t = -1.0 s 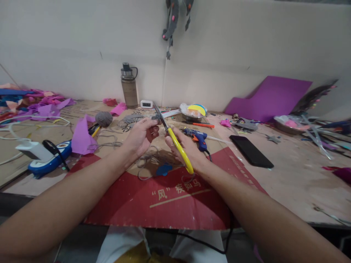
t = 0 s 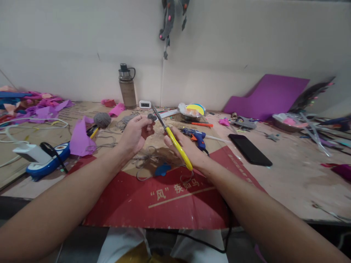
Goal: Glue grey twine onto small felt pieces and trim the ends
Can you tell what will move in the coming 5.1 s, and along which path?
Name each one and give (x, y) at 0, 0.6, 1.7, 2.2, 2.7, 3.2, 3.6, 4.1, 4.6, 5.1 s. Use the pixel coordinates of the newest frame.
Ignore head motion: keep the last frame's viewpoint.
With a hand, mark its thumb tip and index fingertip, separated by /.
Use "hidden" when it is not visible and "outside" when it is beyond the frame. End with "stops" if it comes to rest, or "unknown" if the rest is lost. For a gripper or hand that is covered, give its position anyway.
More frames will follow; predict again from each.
left hand: (154, 123)/(147, 124) (154, 125)/(147, 125) (152, 120)/(146, 123) (152, 121)/(149, 120) (152, 118)/(151, 118) (151, 120)/(148, 118) (152, 120)/(148, 120) (152, 120)/(147, 121) (153, 118)/(149, 119) (160, 122)/(153, 123)

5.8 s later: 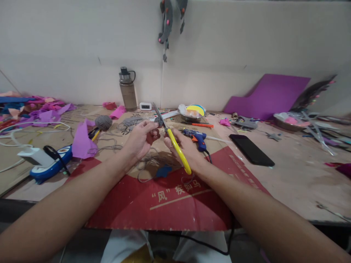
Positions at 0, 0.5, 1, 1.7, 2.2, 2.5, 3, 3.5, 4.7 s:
scissors with yellow and red handles: (168, 131) (168, 130) (167, 131) (167, 132) (170, 129) (169, 132) (169, 132) (169, 132) (181, 119)
left hand: (160, 125)/(153, 127) (154, 123)/(148, 122) (156, 123)/(151, 122) (155, 123)/(150, 124) (155, 123)/(153, 122) (158, 124)/(157, 123) (158, 125)/(156, 124) (158, 125)/(155, 123) (165, 128)/(162, 131)
right hand: (164, 141)/(166, 142) (164, 139)/(163, 137) (164, 140)/(165, 141) (164, 141)/(166, 143) (165, 140)/(168, 136) (164, 142)/(169, 129) (164, 142)/(169, 128) (164, 142)/(170, 128) (174, 126)/(175, 122)

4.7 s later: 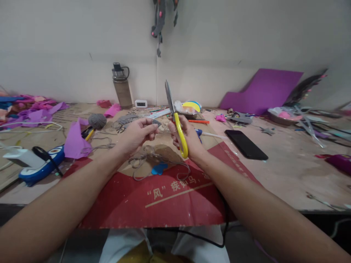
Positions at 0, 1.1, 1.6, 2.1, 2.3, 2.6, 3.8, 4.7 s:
scissors with yellow and red handles: (175, 116) (173, 118) (178, 117) (179, 118) (178, 117) (168, 122) (165, 129) (164, 129)
small grey felt piece with twine: (156, 123) (165, 131) (163, 127) (163, 128) (162, 126) (150, 118) (143, 123) hidden
left hand: (159, 126)/(156, 128) (167, 134)/(161, 139) (163, 129)/(160, 134) (163, 129)/(160, 134) (161, 127)/(158, 132) (150, 121)/(146, 122) (145, 118)/(144, 115) (145, 121)/(143, 117)
right hand: (168, 123)/(169, 119) (163, 133)/(168, 119) (168, 132)/(171, 119) (168, 132)/(172, 121) (168, 130)/(172, 120) (165, 135)/(167, 121) (169, 137)/(165, 123) (168, 136)/(166, 124)

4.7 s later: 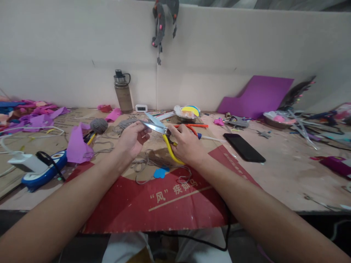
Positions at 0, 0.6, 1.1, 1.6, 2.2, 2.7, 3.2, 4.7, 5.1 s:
scissors with yellow and red handles: (166, 133) (166, 133) (180, 119) (177, 121) (168, 129) (166, 132) stops
small grey felt piece with twine: hidden hidden (160, 128) (166, 132) (151, 122) (151, 124) hidden hidden hidden
left hand: (147, 125)/(146, 122) (146, 125)/(146, 122) (158, 127)/(157, 124) (165, 133)/(163, 132) (154, 124)/(151, 124) (155, 124)/(154, 124) (157, 125)/(157, 124) (154, 128)/(153, 124) (152, 128)/(151, 123)
right hand: (170, 140)/(167, 128) (171, 140)/(167, 128) (169, 129)/(174, 121) (166, 133)/(169, 124) (164, 140)/(167, 128) (163, 142)/(166, 129) (162, 142)/(165, 128) (165, 141)/(167, 127) (165, 141)/(166, 127)

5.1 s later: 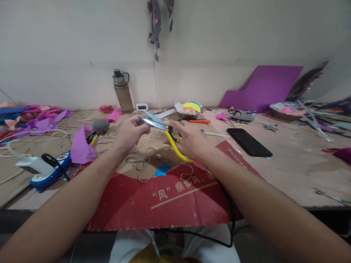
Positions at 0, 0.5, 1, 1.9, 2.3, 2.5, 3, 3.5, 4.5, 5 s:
scissors with yellow and red handles: (167, 130) (166, 130) (174, 120) (175, 120) (178, 118) (180, 119) (171, 122) (166, 130) stops
small grey felt piece with twine: hidden hidden (153, 121) (164, 132) (167, 133) (166, 133) (154, 119) (153, 122) (154, 124) (155, 125)
left hand: (152, 127)/(150, 122) (154, 124)/(150, 122) (155, 123)/(151, 117) (165, 135)/(162, 128) (165, 138)/(165, 131) (164, 135)/(166, 134) (156, 122)/(154, 124) (153, 123)/(150, 125) (156, 125)/(152, 128) (158, 125)/(154, 130)
right hand: (165, 139)/(166, 125) (164, 140)/(166, 127) (171, 130)/(172, 122) (167, 135)/(168, 123) (170, 133)/(169, 121) (169, 133)/(169, 121) (166, 136)/(168, 126) (162, 140)/(164, 139) stops

